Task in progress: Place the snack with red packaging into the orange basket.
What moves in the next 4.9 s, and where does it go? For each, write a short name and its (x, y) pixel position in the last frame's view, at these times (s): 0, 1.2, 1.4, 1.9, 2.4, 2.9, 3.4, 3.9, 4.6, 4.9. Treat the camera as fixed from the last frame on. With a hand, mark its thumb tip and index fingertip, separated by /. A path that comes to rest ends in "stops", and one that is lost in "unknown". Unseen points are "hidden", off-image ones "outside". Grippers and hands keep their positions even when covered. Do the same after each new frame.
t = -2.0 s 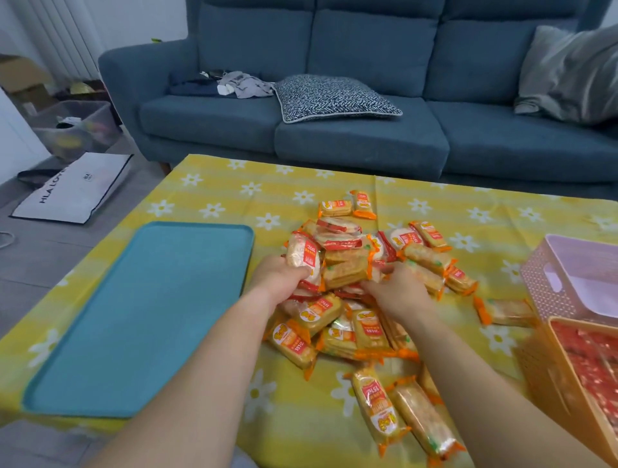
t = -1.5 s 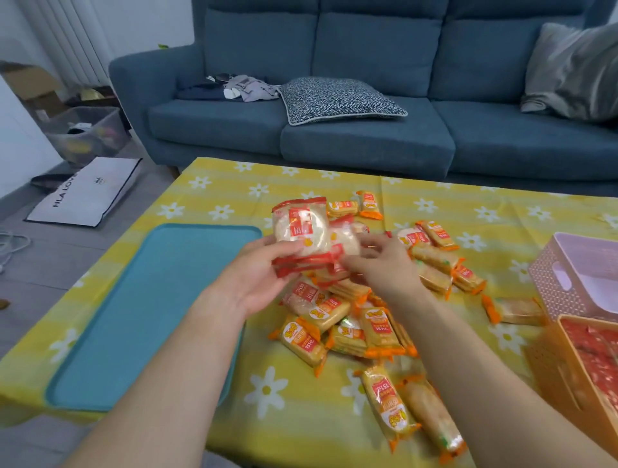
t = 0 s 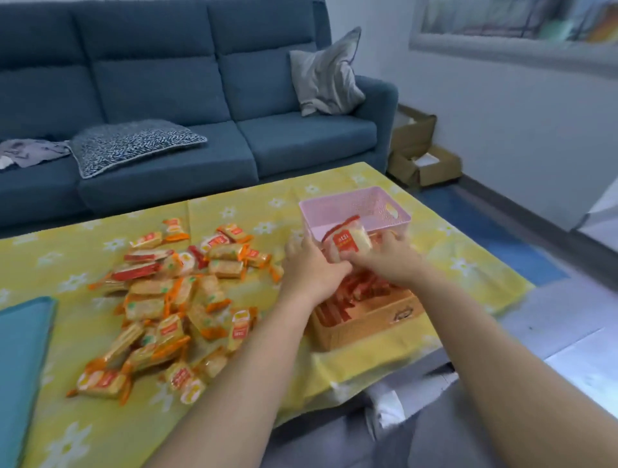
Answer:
bunch of red snack packets: (346, 240) (337, 273) (341, 277) (349, 289) (351, 294) (349, 288) hidden hidden hidden hidden
red-wrapped round cracker: (359, 241) (364, 298) (363, 291) (377, 266) (366, 292) (362, 293) hidden hidden hidden hidden
left hand: (351, 261)/(311, 237) (337, 257)/(329, 235) (339, 264)/(341, 254) (355, 274)/(347, 264) (369, 303)/(351, 288) (358, 292)/(360, 264) (365, 292)/(361, 293) (348, 272)/(360, 263) (370, 290)/(368, 270) (362, 295)/(373, 278)
right hand: (338, 254)/(373, 235) (365, 274)/(359, 270) (372, 287)/(360, 285) (397, 247)/(383, 250) (384, 279)/(368, 293) (372, 289)/(352, 299) (388, 293)/(375, 283) (386, 277)/(363, 283) (408, 268)/(394, 265) (400, 287)/(392, 279)

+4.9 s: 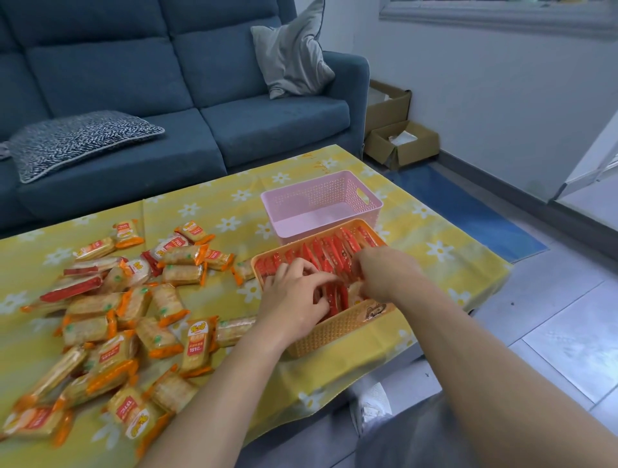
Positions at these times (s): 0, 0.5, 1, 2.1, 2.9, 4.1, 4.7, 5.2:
bunch of red snack packets: hidden hidden hidden (44, 288) (122, 270) (47, 279) (308, 295) (289, 290)
bunch of red snack packets: hidden hidden hidden (121, 266) (152, 253) (108, 239) (335, 252) (324, 253)
left hand: (327, 295)/(339, 275) (328, 283)/(332, 277) (324, 283)/(327, 281) (88, 328)/(103, 318) (144, 272)/(132, 258) (55, 267)/(52, 264) (294, 251)/(270, 235) (291, 280)/(271, 253)
right hand: (369, 282)/(361, 273) (368, 272)/(355, 279) (337, 275)/(352, 280) (175, 308)/(168, 292) (173, 249)/(169, 238) (125, 227)/(142, 227) (344, 222)/(366, 215) (319, 262)/(330, 231)

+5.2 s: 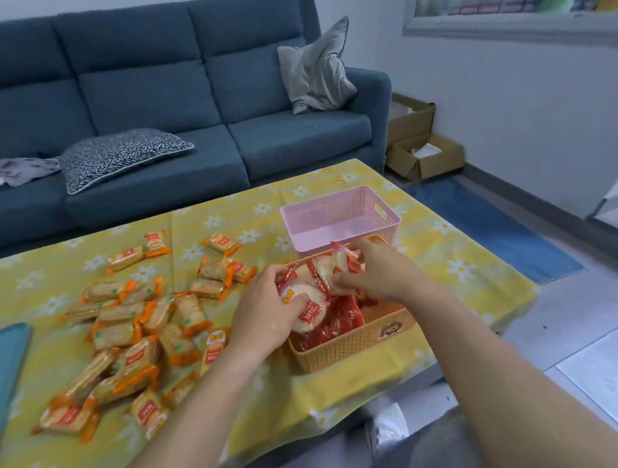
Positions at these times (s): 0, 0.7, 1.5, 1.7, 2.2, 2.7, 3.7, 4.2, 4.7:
bunch of red snack packets: (303, 305) (327, 275) (320, 269) (327, 264) (299, 293) (299, 293) (326, 269) (305, 278) (315, 277)
bunch of red snack packets: (338, 270) (376, 280) (361, 299) (360, 299) hidden hidden hidden hidden hidden
left hand: (306, 295)/(288, 268) (340, 292)/(318, 268) (328, 271)/(311, 253) (340, 273)/(321, 245) (371, 268)/(361, 220) (397, 286)/(391, 280) (343, 266)/(330, 252) (371, 294)/(379, 283) (328, 283)/(300, 250)
right hand: (334, 278)/(346, 247) (372, 268)/(375, 260) (368, 304)/(373, 319) (387, 250)/(378, 253) (402, 261)/(396, 247) (399, 242)/(386, 240) (354, 232)/(353, 254) (404, 262)/(408, 269) (389, 281)/(391, 289)

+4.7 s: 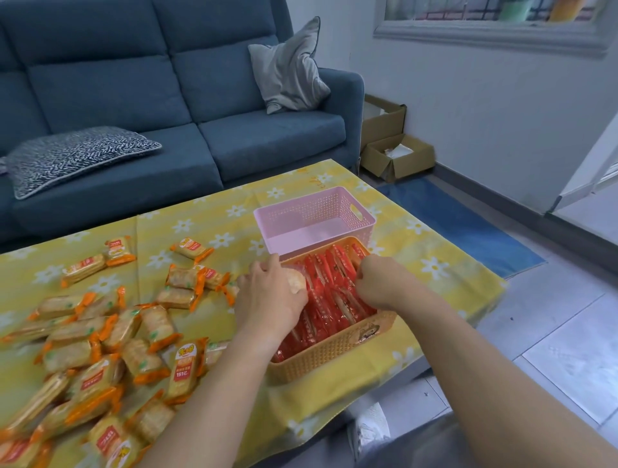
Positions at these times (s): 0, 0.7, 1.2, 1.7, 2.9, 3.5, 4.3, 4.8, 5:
bunch of red snack packets: (290, 283) (379, 256) (374, 291) hidden hidden hidden hidden hidden hidden
red-wrapped round cracker: hidden hidden hidden hidden hidden (81, 377) (58, 336) (73, 346) (70, 345)
left hand: (304, 289)/(274, 255) (343, 274)/(342, 245) (354, 302)/(374, 304) (258, 319)/(269, 313) (68, 414)/(72, 363) (66, 395)/(72, 368) (81, 340)/(61, 333) (77, 344)/(84, 335) (79, 350)/(87, 335)
right hand: (366, 283)/(367, 292) (376, 241)/(384, 230) (379, 275)/(388, 277) (278, 287)/(286, 296) (81, 372)/(56, 333) (123, 317)/(138, 301) (167, 296)/(185, 264) (118, 351)/(119, 311) (140, 312)/(144, 283)

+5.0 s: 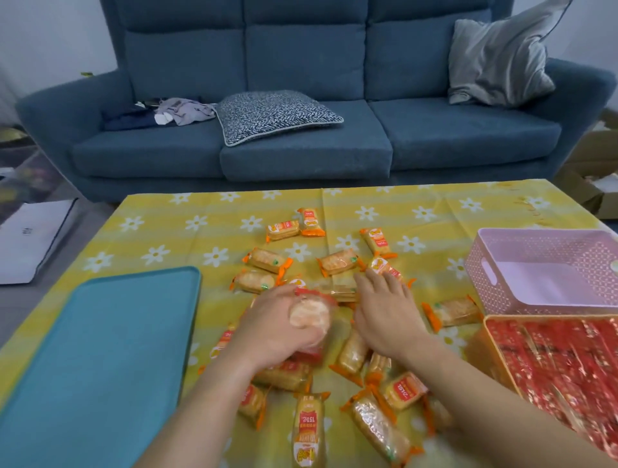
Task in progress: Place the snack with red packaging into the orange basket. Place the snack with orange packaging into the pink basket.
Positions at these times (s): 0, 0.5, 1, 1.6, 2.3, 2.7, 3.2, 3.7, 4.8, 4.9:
orange basket: (555, 381) (555, 381) (555, 381) (555, 381) (555, 381) (555, 381) (563, 385) (540, 347) (507, 247) (506, 247)
pink basket: (548, 272) (548, 272) (548, 272) (548, 272) (548, 272) (548, 272) (548, 272) (548, 272) (579, 338) (585, 340)
red-wrapped round cracker: (309, 320) (556, 319) (583, 361) outside outside outside hidden hidden hidden hidden
left hand: (323, 333)/(318, 314) (434, 337)/(418, 319) (564, 372)/(578, 357) outside outside outside (612, 348)/(591, 314) (479, 316)/(489, 344) (453, 240)/(446, 248) (445, 242)/(437, 249)
right hand: (355, 305)/(356, 273) (557, 333)/(545, 301) (565, 401)/(574, 355) outside outside outside outside outside (499, 339)/(501, 349) (506, 309)/(527, 320)

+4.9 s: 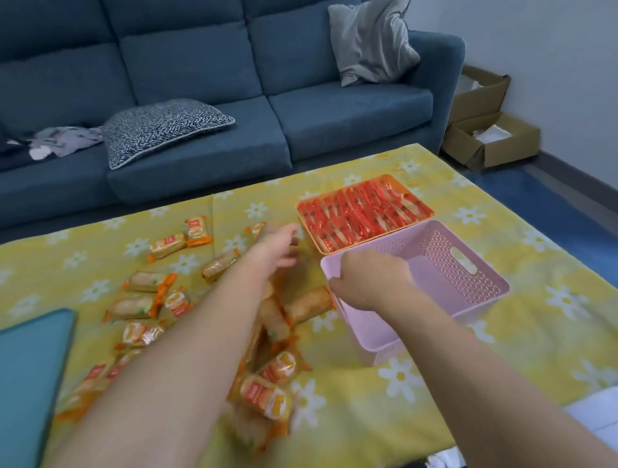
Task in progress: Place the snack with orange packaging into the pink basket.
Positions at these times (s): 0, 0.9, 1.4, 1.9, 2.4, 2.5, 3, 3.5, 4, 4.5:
pink basket: (415, 287) (403, 301) stops
bunch of orange snack packets: hidden (227, 388) (235, 342) (227, 340) (303, 268) (338, 262) (354, 318) (329, 343) (321, 338) (308, 319)
bunch of orange snack packets: hidden (250, 372) (260, 328) (244, 338) (331, 290) (379, 279) (408, 375) stops
left hand: (301, 226)/(299, 234) (250, 445)/(240, 396) (232, 321)/(221, 336) (227, 321)/(215, 322) (310, 256)/(305, 251) (349, 242)/(346, 241) (347, 328)/(341, 293) (333, 362)/(317, 305) (295, 320)/(316, 304) (334, 331)/(322, 282)
right hand: (341, 278)/(353, 284) (282, 399)/(263, 362) (292, 342)/(290, 307) (241, 327)/(245, 321) (332, 256)/(337, 243) (358, 251)/(375, 234) (377, 293)/(366, 274) (328, 349)/(345, 325) (318, 359)/(342, 353) (317, 293)/(321, 326)

